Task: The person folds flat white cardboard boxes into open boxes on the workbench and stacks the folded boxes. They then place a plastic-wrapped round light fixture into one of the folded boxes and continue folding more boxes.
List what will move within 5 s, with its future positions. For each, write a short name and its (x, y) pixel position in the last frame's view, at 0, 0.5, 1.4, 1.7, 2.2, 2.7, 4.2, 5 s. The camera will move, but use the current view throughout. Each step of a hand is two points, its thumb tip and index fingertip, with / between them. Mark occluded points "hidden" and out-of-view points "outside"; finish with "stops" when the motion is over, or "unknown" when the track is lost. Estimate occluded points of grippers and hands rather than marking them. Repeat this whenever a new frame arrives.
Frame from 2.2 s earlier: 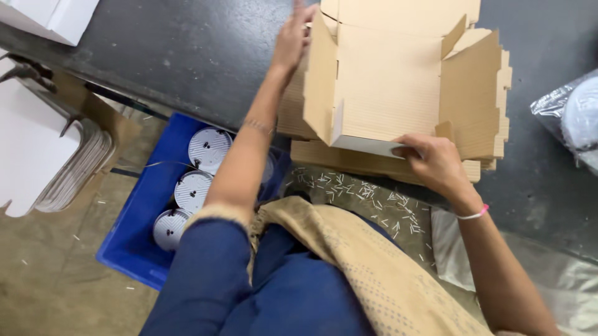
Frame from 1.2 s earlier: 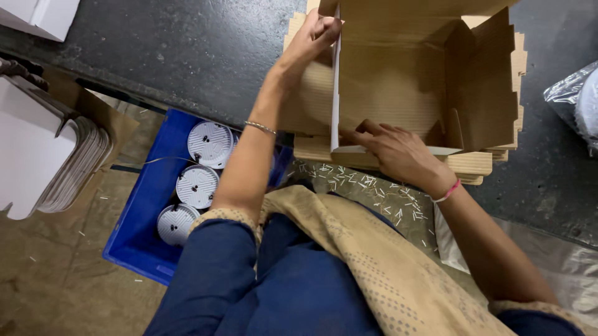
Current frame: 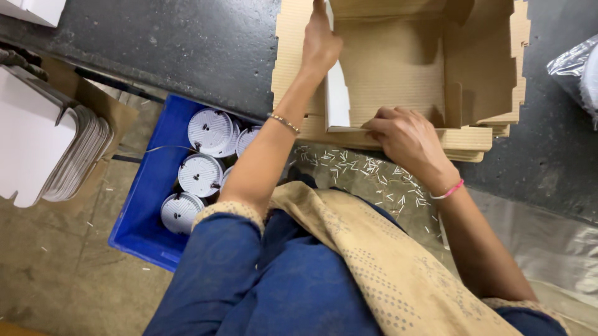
white folding cardboard box: (392, 63) (432, 34) (388, 35) (386, 32) (398, 32) (399, 33) (391, 31) (376, 47)
left hand: (332, 31)/outside (365, 86)/(347, 72) (324, 36)/(347, 3) (353, 86)/(359, 89) (387, 122)/(364, 87) (386, 114)/(373, 106) (393, 84)/(376, 81) (385, 130)/(392, 100)
right hand: (371, 132)/(369, 127) (422, 108)/(417, 87) (442, 92)/(426, 68) (481, 65)/(479, 55) (471, 97)/(460, 75) (488, 103)/(445, 85) (399, 93)/(412, 73) outside

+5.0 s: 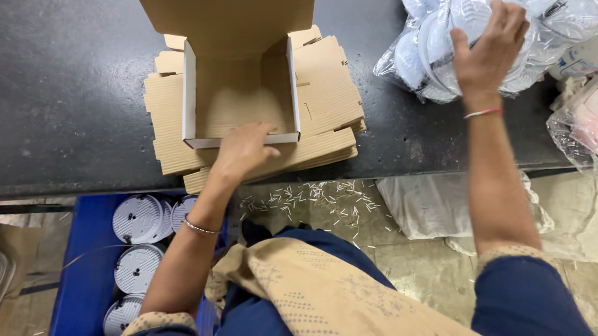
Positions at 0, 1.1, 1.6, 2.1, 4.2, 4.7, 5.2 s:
white folding cardboard box: (241, 89) (247, 79) (246, 80) (245, 80) (258, 16) (243, 10) (266, 31)
plastic-wrapped round light fixture: (481, 26) (252, 86) (257, 94) (257, 94) hidden hidden hidden
left hand: (279, 151)/(275, 125) (168, 105)/(159, 93) unknown
right hand: (457, 39)/(493, 8) (253, 127)/(244, 101) unknown

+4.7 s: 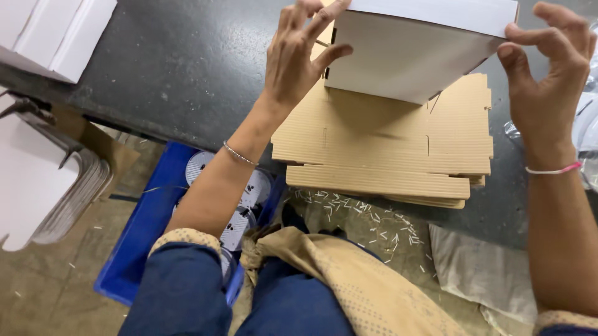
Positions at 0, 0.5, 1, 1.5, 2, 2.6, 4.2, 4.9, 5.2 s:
white folding cardboard box: (411, 47) (415, 65) (414, 72) (403, 78) (419, 90) (312, 93) (95, 17) hidden hidden
white folding cardboard box: (378, 119) (378, 119) (378, 119) (378, 119) (378, 119) (378, 119) (369, 109) (380, 120) (382, 125)
left hand: (349, 48)/(345, 1) (353, 105)/(372, 63) (331, 59)/(321, 52) (444, 146)/(446, 149) (460, 183)/(457, 162) (296, 151)/(277, 126) (157, 66)/(118, 38) (277, 138)/(269, 127) (294, 132)/(287, 118)
right hand: (507, 62)/(511, 46) (513, 56)/(521, 47) (517, 51)/(523, 36) (494, 45)/(516, 50) (528, 64)/(518, 58) (451, 127)/(442, 129) (465, 117)/(451, 119) (443, 167)/(462, 147) (447, 164)/(481, 141)

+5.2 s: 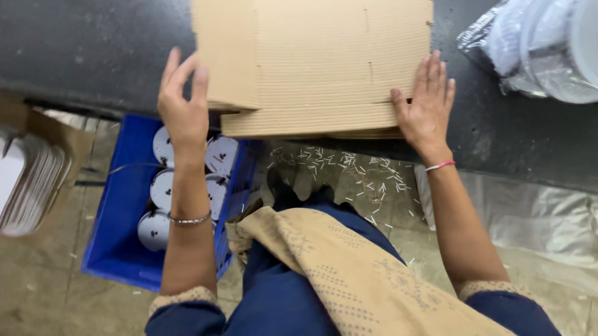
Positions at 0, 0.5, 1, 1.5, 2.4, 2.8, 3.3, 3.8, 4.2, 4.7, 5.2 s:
white folding cardboard box: (313, 54) (309, 43) (309, 37) (308, 45) (308, 53) (303, 56) (299, 68) (296, 35) (309, 31) (306, 49) (316, 49)
left hand: (206, 72)/(199, 58) (188, 70)/(189, 57) (264, 97)/(252, 64) (264, 20)/(253, 20) outside outside (277, 151)/(266, 122) (226, 91)/(217, 65) outside outside (262, 16)/outside
right hand: (392, 91)/(427, 58) (440, 65)/(456, 40) (376, 86)/(385, 62) (383, 18)/(366, 27) outside/(356, 7) outside (317, 165)/(326, 136) (330, 120)/(310, 109) (342, 110)/(328, 100) (330, 117)/(302, 100) (307, 127)/(276, 110)

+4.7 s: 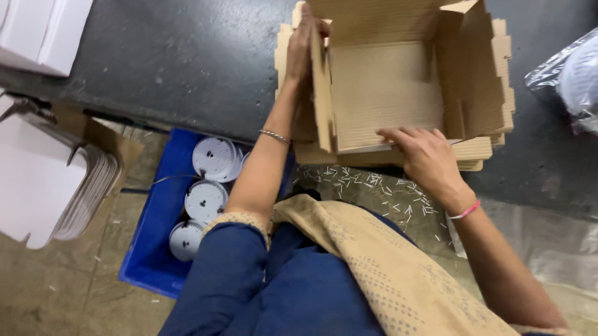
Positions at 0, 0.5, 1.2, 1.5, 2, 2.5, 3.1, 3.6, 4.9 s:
white folding cardboard box: (388, 84) (395, 84) (406, 82) (432, 68) (428, 62) (417, 112) (385, 68) (377, 76) (374, 66)
left hand: (306, 9)/(329, 32) (341, 49)/(329, 32) (342, 67)/(316, 48) (397, 123)/(392, 86) (370, 105)/(372, 101) (382, 149)/(377, 119) (359, 111)/(355, 96) (375, 164)/(363, 128) (368, 117)/(371, 94)
right hand: (406, 150)/(378, 133) (381, 158)/(351, 141) (361, 133)/(364, 114) (420, 126)/(417, 112) (396, 134)/(408, 124) (515, 96)/(491, 72) (487, 111)/(481, 82) (454, 124)/(449, 98) (423, 106)/(407, 78)

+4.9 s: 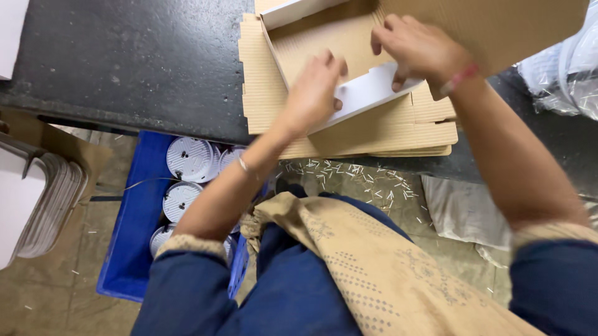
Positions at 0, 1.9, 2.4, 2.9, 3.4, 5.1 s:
white folding cardboard box: (341, 51) (351, 62) (354, 66) (352, 56) (352, 61) hidden
plastic-wrapped round light fixture: hidden hidden (393, 53) (350, 72) (350, 72) hidden
left hand: (340, 104)/(340, 81) (335, 125)/(334, 109) (307, 72)/(304, 62) unknown

